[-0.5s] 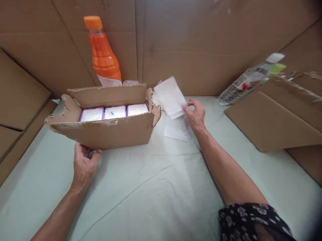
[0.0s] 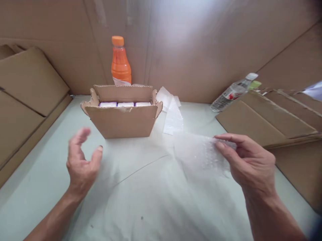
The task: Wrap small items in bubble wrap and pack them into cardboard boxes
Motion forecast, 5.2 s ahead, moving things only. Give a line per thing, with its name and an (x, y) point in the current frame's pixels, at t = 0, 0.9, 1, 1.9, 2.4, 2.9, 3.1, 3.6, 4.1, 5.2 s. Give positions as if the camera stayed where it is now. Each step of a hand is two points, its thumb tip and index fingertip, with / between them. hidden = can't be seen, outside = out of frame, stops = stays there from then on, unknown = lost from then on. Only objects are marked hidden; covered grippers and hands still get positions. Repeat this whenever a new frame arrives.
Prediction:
bubble wrap strip: (202, 153) (129, 165) (127, 167) (126, 165) (126, 165) (126, 187) (143, 191) (114, 184) (116, 179) (120, 90)
left hand: (104, 148)/(92, 132) (82, 162)/(84, 147) (82, 162)/(82, 145) (100, 136)/(95, 121) (90, 157)/(88, 143) (78, 169)/(79, 157) (96, 169)/(100, 154) (96, 168)/(101, 151) (100, 169)/(106, 152) (82, 92)/(90, 78)
right hand: (211, 140)/(212, 137) (167, 153)/(166, 148) (165, 152)/(164, 142) (152, 138)/(154, 125) (156, 149)/(157, 138) (166, 185)/(163, 170) (176, 194)/(173, 175) (121, 178)/(122, 169) (115, 176)/(114, 170) (142, 86)/(144, 75)

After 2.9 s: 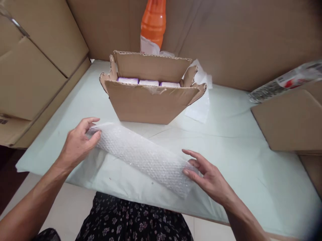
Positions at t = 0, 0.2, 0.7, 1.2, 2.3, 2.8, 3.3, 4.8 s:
bubble wrap strip: (143, 157) (158, 164) (134, 152) (134, 149) (167, 37) (153, 82) (152, 78) hidden
left hand: (101, 133)/(101, 122) (116, 136)/(119, 124) (118, 135)/(121, 121) (119, 138)/(125, 124) (118, 36)/(127, 20) (127, 74)/(132, 64) (114, 57)/(117, 53) (170, 157)/(166, 140)
right hand: (183, 164)/(180, 151) (192, 174)/(189, 157) (145, 147)/(143, 141) (135, 146)/(133, 140) (200, 35)/(205, 16) (178, 79)/(182, 77) (208, 68)/(201, 75) unknown

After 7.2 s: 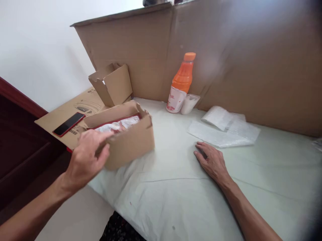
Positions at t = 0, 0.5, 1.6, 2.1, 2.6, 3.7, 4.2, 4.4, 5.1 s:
cardboard box with snack bags: (120, 136) (141, 146) (170, 107) stops
bubble wrap strip: (224, 135) (224, 135) (229, 133) (214, 161) (202, 187) (179, 171) (179, 170) (177, 173) (174, 178)
left hand: (107, 142)/(114, 133) (120, 166)/(111, 147) (153, 125)/(148, 116) (158, 146)/(153, 136) (169, 194)/(176, 194) (176, 174)/(186, 170) (170, 195)/(177, 183) (165, 192)/(172, 185) (163, 191)/(171, 183)
right hand: (195, 150)/(193, 146) (195, 183)/(192, 163) (200, 139)/(199, 133) (207, 173)/(201, 169) (229, 176)/(231, 168) (203, 192)/(196, 184) (182, 199)/(174, 191) (183, 196)/(177, 187) (184, 203)/(179, 191)

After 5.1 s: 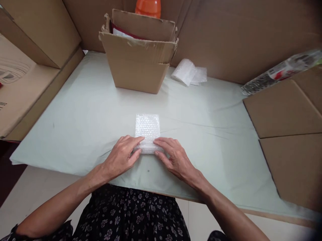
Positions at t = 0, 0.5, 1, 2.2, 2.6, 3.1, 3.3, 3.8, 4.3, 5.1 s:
cardboard box with snack bags: (139, 57) (139, 57) (139, 57) (147, 75) (142, 102) (137, 93) (137, 93) (189, 104) (191, 117) (320, 106)
bubble wrap strip: (147, 134) (147, 142) (146, 135) (199, 123) (149, 80) (132, 102) (137, 102) (176, 107) (179, 119) hidden
left hand: (139, 147)/(145, 139) (138, 149)/(143, 140) (134, 143)/(127, 126) (124, 84)/(134, 86) (106, 120)/(117, 119) (100, 115)/(95, 95) (98, 125)/(84, 100) (146, 124)/(144, 106) (149, 133)/(142, 124) (219, 132)/(228, 117)
right hand: (158, 151)/(153, 144) (155, 150)/(149, 143) (153, 143)/(149, 136) (199, 133)/(192, 128) (161, 85)/(160, 87) (150, 99)/(143, 99) (213, 102)/(206, 102) (195, 131)/(196, 132) (204, 156)/(224, 117) (269, 131)/(319, 129)

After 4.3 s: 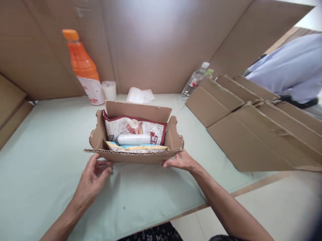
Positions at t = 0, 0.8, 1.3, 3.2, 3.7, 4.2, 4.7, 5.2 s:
cardboard box with snack bags: (136, 137) (206, 103) (210, 102) hidden (190, 101) stops
cardboard box with white product carton: (9, 97) hidden hidden outside outside (56, 155) (95, 117) (96, 118)
bubble wrap strip: (135, 96) (135, 96) (135, 96) (135, 96) (135, 96) (135, 96) (135, 96) (142, 104)
left hand: (110, 164)/(105, 155) (172, 136)/(173, 122) (193, 127)/(181, 107) outside outside (50, 190)/(47, 184) (87, 145)/(79, 143) (87, 147)/(80, 146)
right hand: (161, 166)/(166, 125) (199, 124)/(221, 113) (197, 132)/(206, 125) unknown

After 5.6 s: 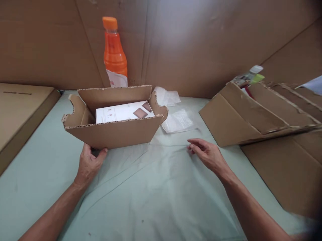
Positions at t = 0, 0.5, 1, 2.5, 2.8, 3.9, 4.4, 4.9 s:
cardboard box with white product carton: (118, 120) (119, 118) (116, 95) (113, 97) stops
bubble wrap strip: (177, 122) (177, 122) (177, 122) (142, 145) (145, 140) (145, 149) (144, 153) (145, 150)
bubble wrap strip: hidden (192, 118) (192, 118) (185, 121) (239, 98) hidden hidden hidden
left hand: (107, 147)/(99, 141) (105, 143)/(99, 136) (104, 121)/(98, 113) (122, 167)/(128, 153) (123, 164)/(130, 161) (121, 184)/(127, 186) (123, 185)/(129, 188) (126, 172)/(128, 164)
right hand: (190, 144)/(185, 141) (146, 134)/(146, 128) (145, 120)/(144, 110) (204, 120)/(205, 120) (259, 95)/(245, 96) (143, 174)/(139, 176) (144, 182)/(141, 183) (146, 175)/(143, 159)

